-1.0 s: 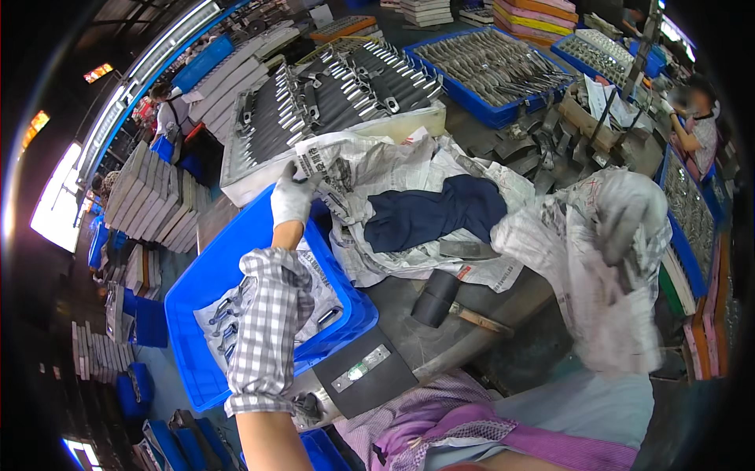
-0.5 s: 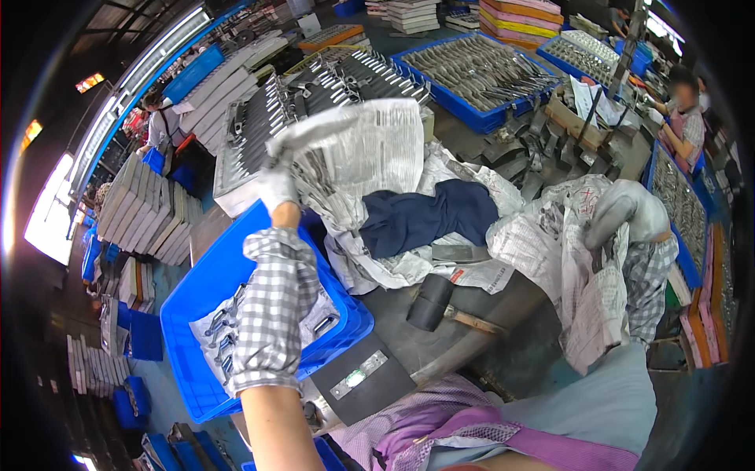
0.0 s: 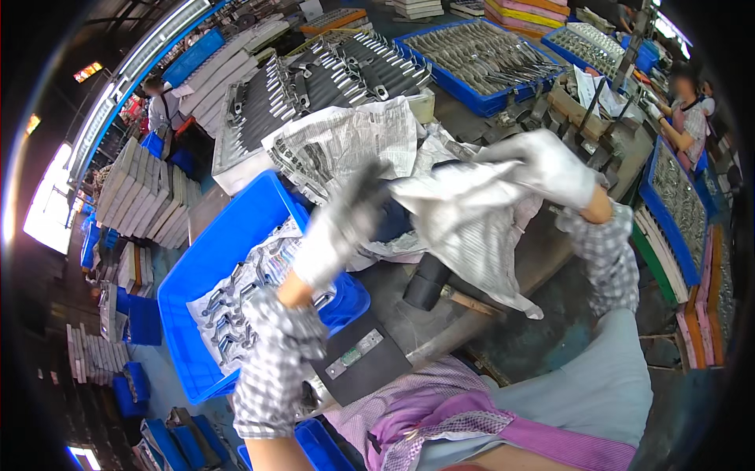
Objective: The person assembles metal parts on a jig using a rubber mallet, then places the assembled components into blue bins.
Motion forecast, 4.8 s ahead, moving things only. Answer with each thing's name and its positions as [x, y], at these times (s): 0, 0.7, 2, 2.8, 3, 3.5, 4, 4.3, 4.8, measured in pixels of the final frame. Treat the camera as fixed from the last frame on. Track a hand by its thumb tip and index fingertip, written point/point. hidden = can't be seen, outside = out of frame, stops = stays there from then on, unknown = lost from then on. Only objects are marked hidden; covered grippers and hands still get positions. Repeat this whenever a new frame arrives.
newspaper sheet with colour picture: [470, 224] [312, 464] outside outside outside outside outside outside outside
left hand: [379, 208]/[357, 158] [305, 459]/[292, 454] outside outside outside outside outside outside outside
right hand: [510, 178]/[483, 159] [253, 452]/[242, 456] [319, 448]/[316, 443] [271, 456]/[268, 461] [290, 450]/[287, 454] [309, 463]/[303, 464] [293, 457]/[290, 452] [290, 452]/[288, 435] [303, 465]/[293, 454]

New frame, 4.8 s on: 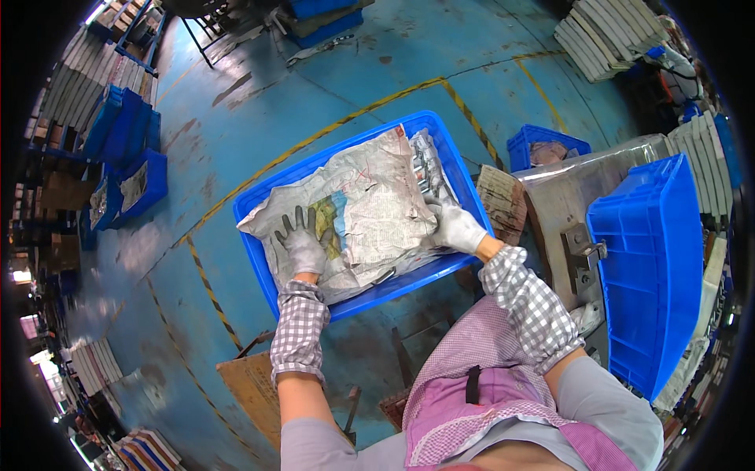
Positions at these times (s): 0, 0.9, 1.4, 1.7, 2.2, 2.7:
left hand: [327, 234]/[308, 211] [388, 209]/[369, 186] [324, 243]/[299, 226] [323, 244]/[300, 228] [326, 244]/[302, 227] [367, 201]/[356, 177]
right hand: [418, 241]/[423, 214] [423, 299]/[413, 292] [417, 192]/[409, 172] [419, 173]/[414, 163] [396, 147]/[390, 137] [422, 257]/[420, 238]

